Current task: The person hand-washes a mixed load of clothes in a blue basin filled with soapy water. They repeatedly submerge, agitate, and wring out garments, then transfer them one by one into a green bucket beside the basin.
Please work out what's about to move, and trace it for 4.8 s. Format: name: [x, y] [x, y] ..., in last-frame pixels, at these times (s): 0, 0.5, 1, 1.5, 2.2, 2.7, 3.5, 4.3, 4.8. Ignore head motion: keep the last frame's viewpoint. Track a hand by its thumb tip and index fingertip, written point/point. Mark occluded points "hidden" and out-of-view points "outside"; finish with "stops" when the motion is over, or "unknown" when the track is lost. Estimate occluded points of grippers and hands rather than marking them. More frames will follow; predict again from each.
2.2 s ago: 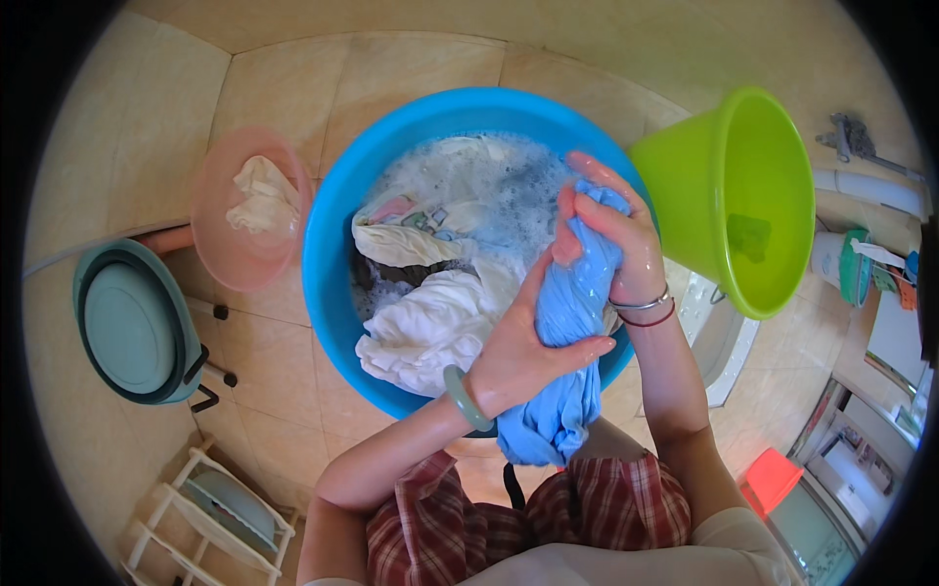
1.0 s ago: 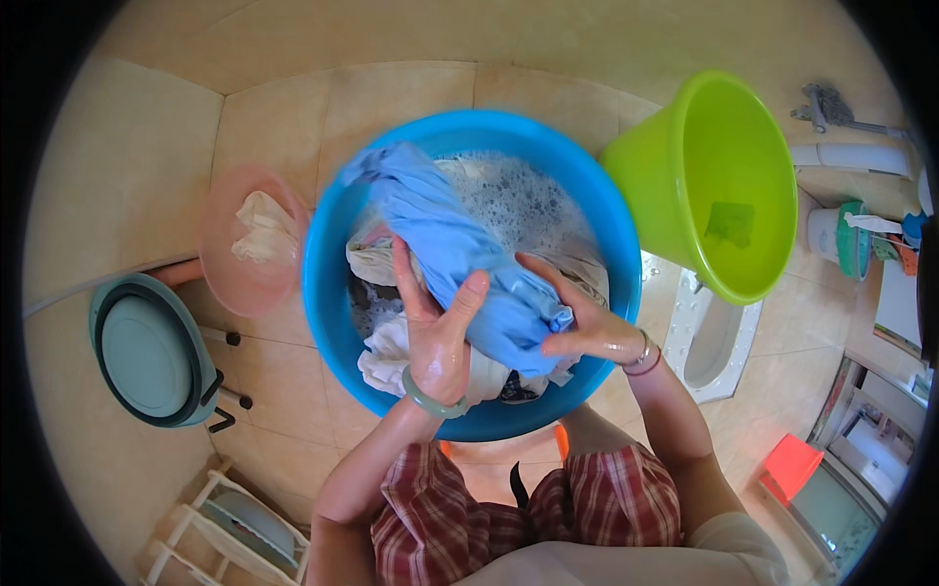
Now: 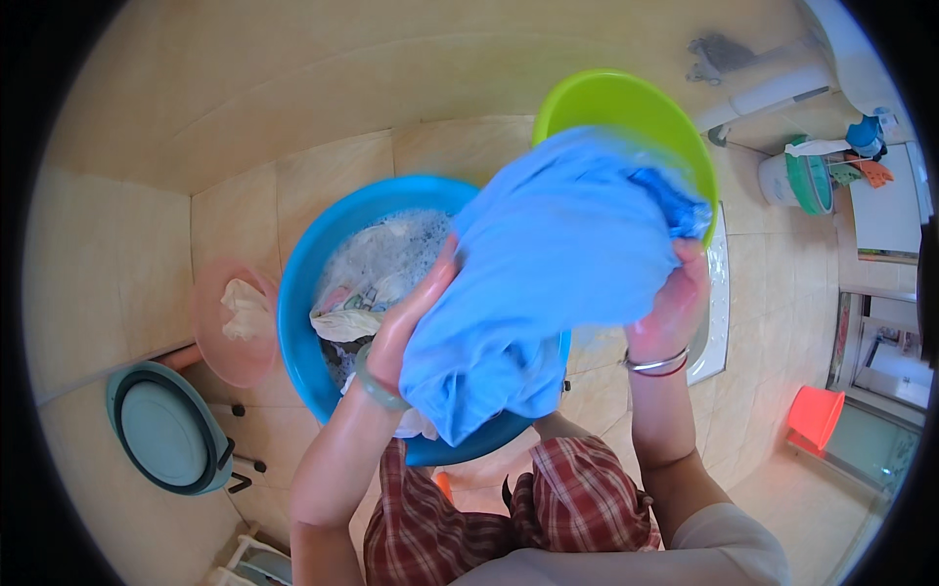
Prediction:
blue garment: [550, 264] [623, 164] [571, 185] stops
cream and pale blue garment: [359, 300] [359, 300] [374, 298] [381, 299] [374, 279] [360, 274] [388, 289] [380, 272] [393, 289]
left hand: [444, 265]/[475, 235] [614, 147]/[613, 138] [385, 287]/[382, 267] [356, 307]/[358, 300] [298, 291]/[296, 273] [397, 291]/[398, 259] [341, 287]/[370, 270] [364, 273]/[370, 263] [348, 270]/[376, 270]
right hand: [685, 246]/[663, 199] [652, 204]/[637, 191] [481, 269]/[465, 261] [419, 320]/[402, 261] [442, 263]/[438, 242] [434, 264]/[432, 250] [332, 366]/[343, 357] [414, 261]/[414, 260] [331, 364]/[345, 357]

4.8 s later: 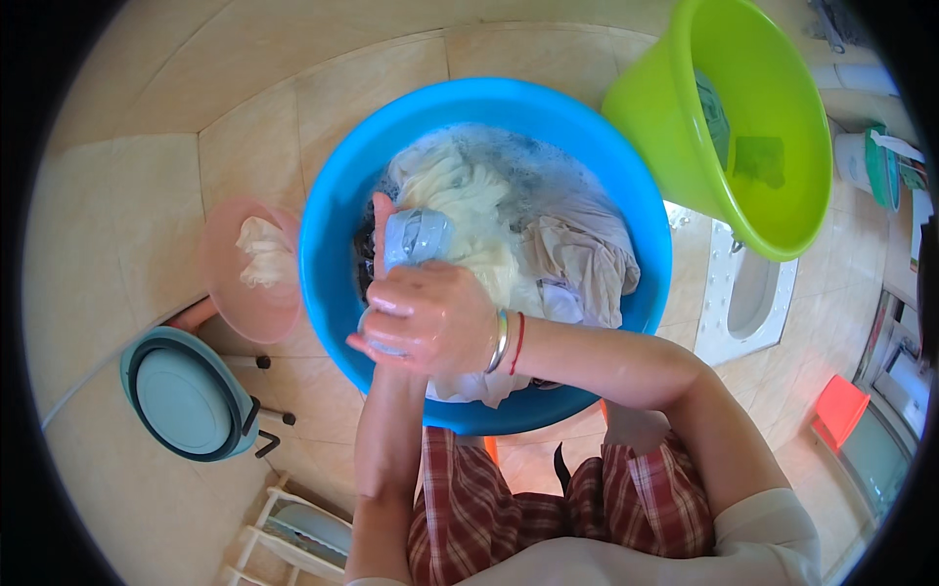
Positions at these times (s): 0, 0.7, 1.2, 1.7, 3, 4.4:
cream and pale blue garment: [452, 227] [451, 200] [446, 255] [464, 228] [464, 244] [390, 226]
left hand: [389, 201]/[427, 199] [401, 201]/[410, 190] [396, 223]/[420, 203] [441, 223]/[441, 204] [426, 226]/[449, 226] [423, 202]/[431, 191]
right hand: [370, 339]/[389, 329] [483, 221]/[500, 192] [390, 380]/[384, 370] [471, 201]/[476, 202] [456, 237]/[466, 233] [462, 208]/[457, 193]

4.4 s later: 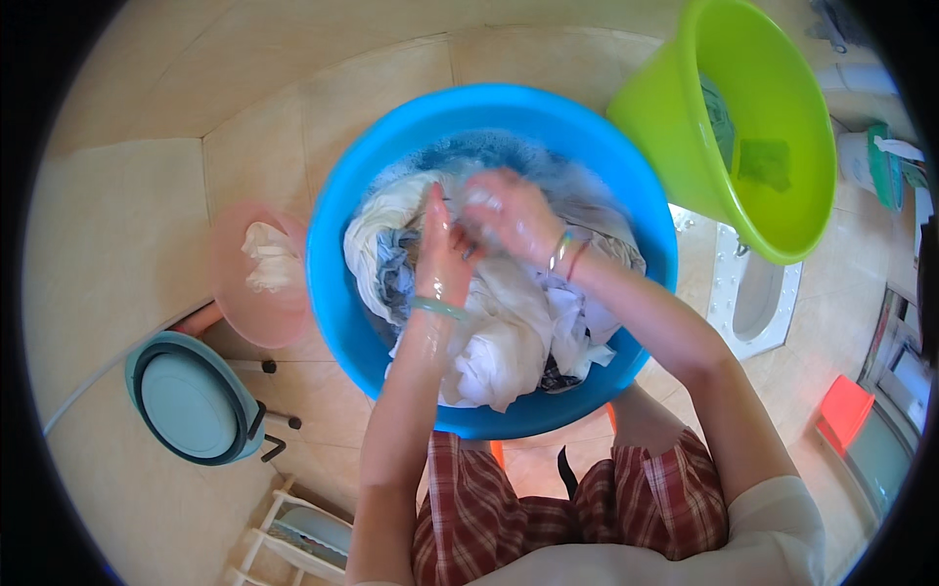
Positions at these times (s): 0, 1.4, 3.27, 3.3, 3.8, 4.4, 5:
cream and pale blue garment: [403, 227] [401, 217] [416, 241] [417, 235] [444, 202] [427, 249] [452, 204]
left hand: [438, 203]/[445, 192] [422, 198]/[423, 186] [405, 233]/[443, 230] [406, 234]/[442, 226] [404, 199]/[427, 178] [389, 211]/[440, 241] [395, 212]/[426, 185]
right hand: [477, 209]/[472, 195] [483, 203]/[477, 191] [382, 319]/[398, 315] [383, 306]/[397, 306] [505, 202]/[513, 188] [383, 364]/[397, 355] [514, 176]/[519, 165]

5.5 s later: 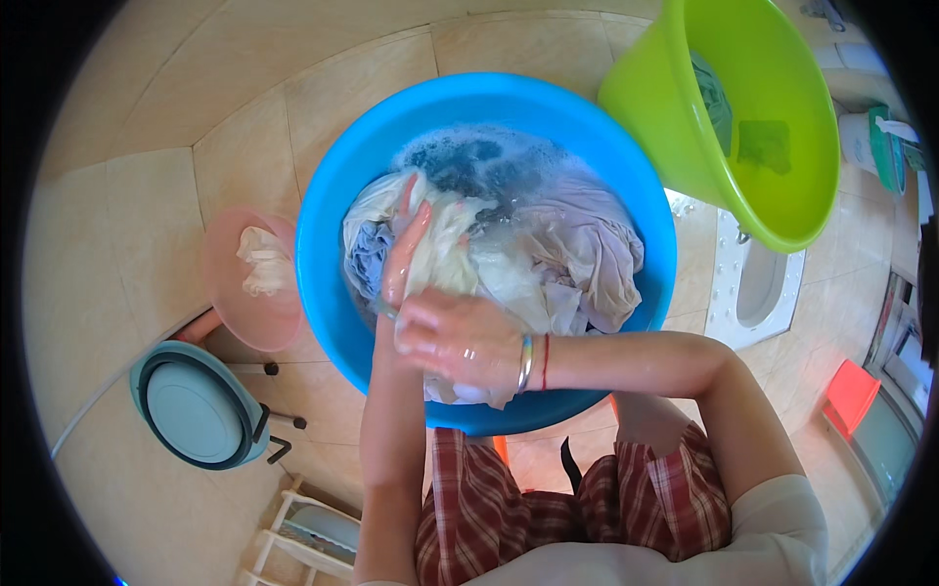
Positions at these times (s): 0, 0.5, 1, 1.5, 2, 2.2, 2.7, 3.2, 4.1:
cream and pale blue garment: [440, 249] [397, 224] [433, 202] [414, 264] [438, 248] [477, 260] [502, 240] [509, 227] [469, 227]
left hand: [425, 205]/[423, 177] [415, 212]/[384, 239] [386, 201]/[413, 178] [387, 231]/[426, 211] [416, 258]/[438, 247] [561, 319]/[566, 307] [469, 256]/[449, 239] [370, 256]/[367, 245] [402, 200]/[410, 176]
right hand: [410, 363]/[415, 347] [383, 278]/[397, 274] [496, 200]/[497, 181] [383, 398]/[387, 376] [445, 216]/[461, 234] [446, 229]/[448, 232] [519, 236]/[545, 186] [584, 177]/[575, 172] [428, 310]/[401, 285]

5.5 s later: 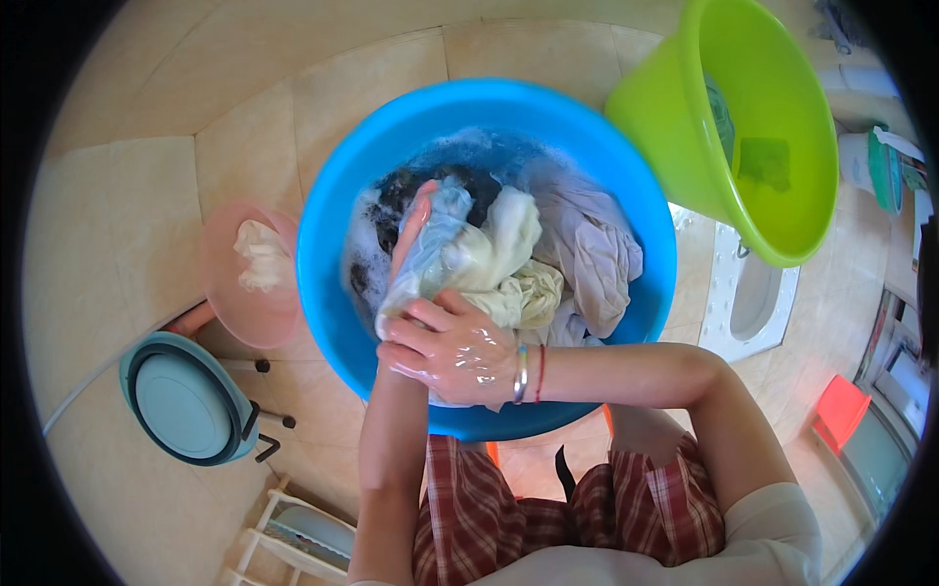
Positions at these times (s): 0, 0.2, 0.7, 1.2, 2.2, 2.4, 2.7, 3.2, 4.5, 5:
cream and pale blue garment: [469, 256] [486, 255] [492, 247] [467, 257] [477, 232] [480, 227] [464, 252] [460, 283] [461, 275] [472, 224]
left hand: [405, 193]/[435, 181] [400, 201]/[437, 206] [413, 209]/[441, 205] [401, 194]/[415, 176] [384, 201]/[404, 187] [405, 201]/[407, 180] [393, 213]/[418, 178] [397, 222]/[411, 211] [378, 230]/[407, 212] [436, 229]/[401, 183]
right hand: [412, 366]/[400, 354] [390, 344]/[399, 330] [488, 167]/[495, 161] [451, 234]/[434, 215] [490, 181]/[492, 159] [502, 171]/[499, 161] [411, 351]/[397, 341] [418, 226]/[424, 223] [400, 255]/[407, 251] [500, 200]/[509, 154]

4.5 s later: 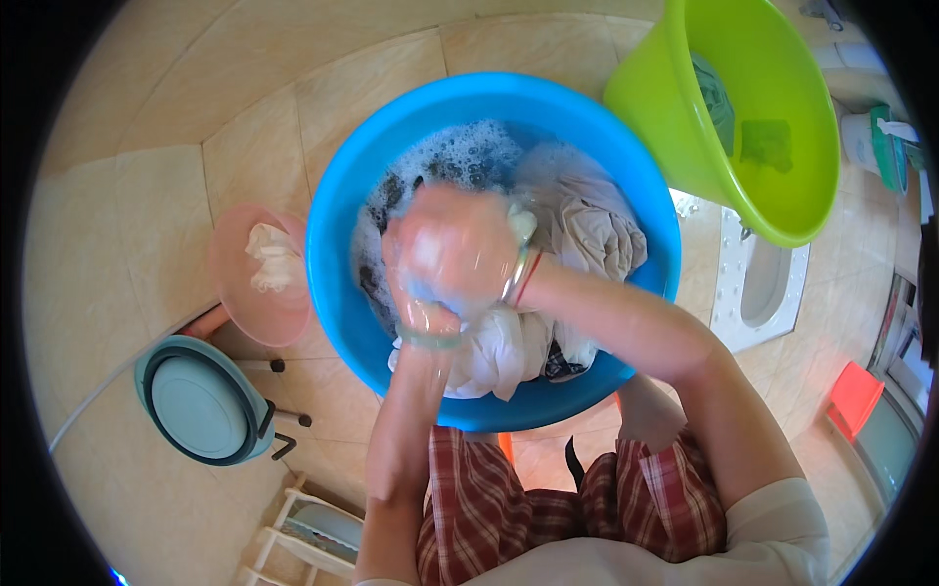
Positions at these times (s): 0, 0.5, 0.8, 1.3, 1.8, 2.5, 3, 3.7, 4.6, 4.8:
cream and pale blue garment: [469, 264] [479, 214] [487, 214] [470, 211] [463, 337] [490, 276] [466, 288] [495, 321] [505, 356] [508, 338]
left hand: [386, 222]/[415, 204] [444, 219]/[407, 176] [484, 214]/[463, 174] [406, 239]/[453, 227] [390, 273]/[441, 234] [454, 274]/[472, 245] [388, 280]/[440, 230] [529, 347]/[513, 307] [575, 408]/[571, 395] [571, 386]/[572, 371]
right hand: [408, 245]/[415, 241] [507, 189]/[513, 143] [507, 179]/[516, 168] [452, 246]/[466, 204] [441, 414]/[461, 349] [502, 229]/[496, 187] [471, 306]/[478, 241] [488, 232]/[457, 234] [447, 341]/[458, 339] [454, 317]/[467, 317]

